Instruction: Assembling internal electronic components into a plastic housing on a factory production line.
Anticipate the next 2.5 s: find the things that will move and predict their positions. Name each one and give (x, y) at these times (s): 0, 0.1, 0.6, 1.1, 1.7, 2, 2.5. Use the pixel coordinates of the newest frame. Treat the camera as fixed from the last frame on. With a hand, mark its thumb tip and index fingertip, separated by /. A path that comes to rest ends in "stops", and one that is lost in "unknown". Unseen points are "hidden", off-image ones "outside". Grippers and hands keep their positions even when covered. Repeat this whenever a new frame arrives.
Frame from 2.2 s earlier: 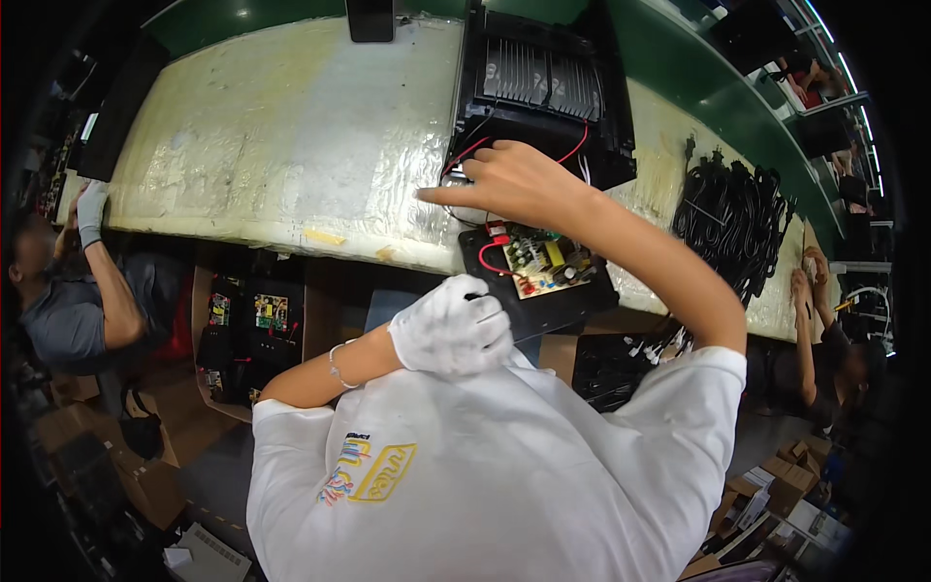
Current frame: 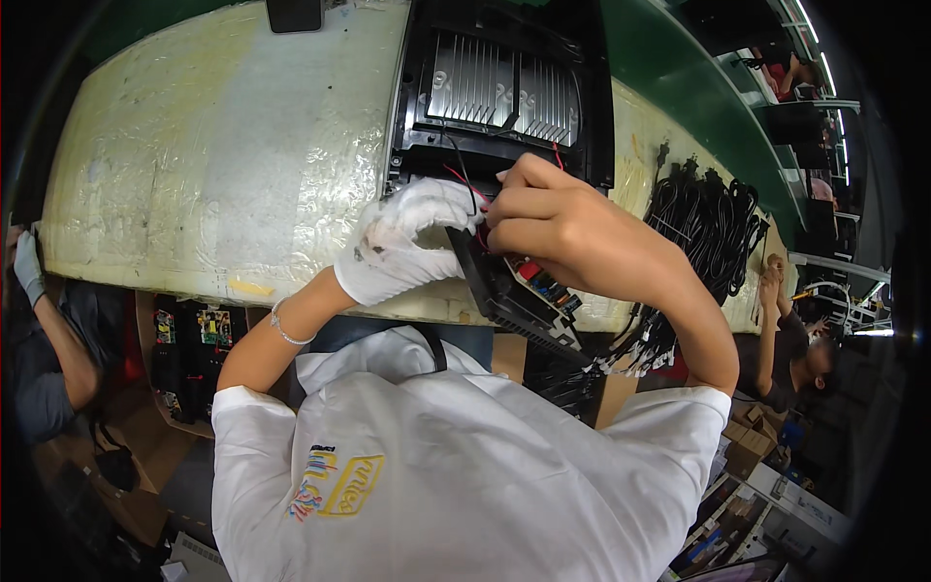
black panel with circuit board: (521, 295) (520, 297) (524, 296) (529, 300) (536, 308) (531, 310) (526, 289)
left hand: (467, 262)/(465, 227) (464, 261)/(462, 226) (463, 256)/(461, 229) (459, 272)/(452, 253) (453, 278)/(471, 255) (449, 277)/(461, 258) (453, 281)/(471, 255)
right hand: (527, 251)/(512, 240) (531, 249)/(512, 235) (524, 251)/(509, 238) (519, 267)/(502, 253) (508, 245)/(502, 226) (533, 276)/(526, 263) (555, 344)/(597, 278)

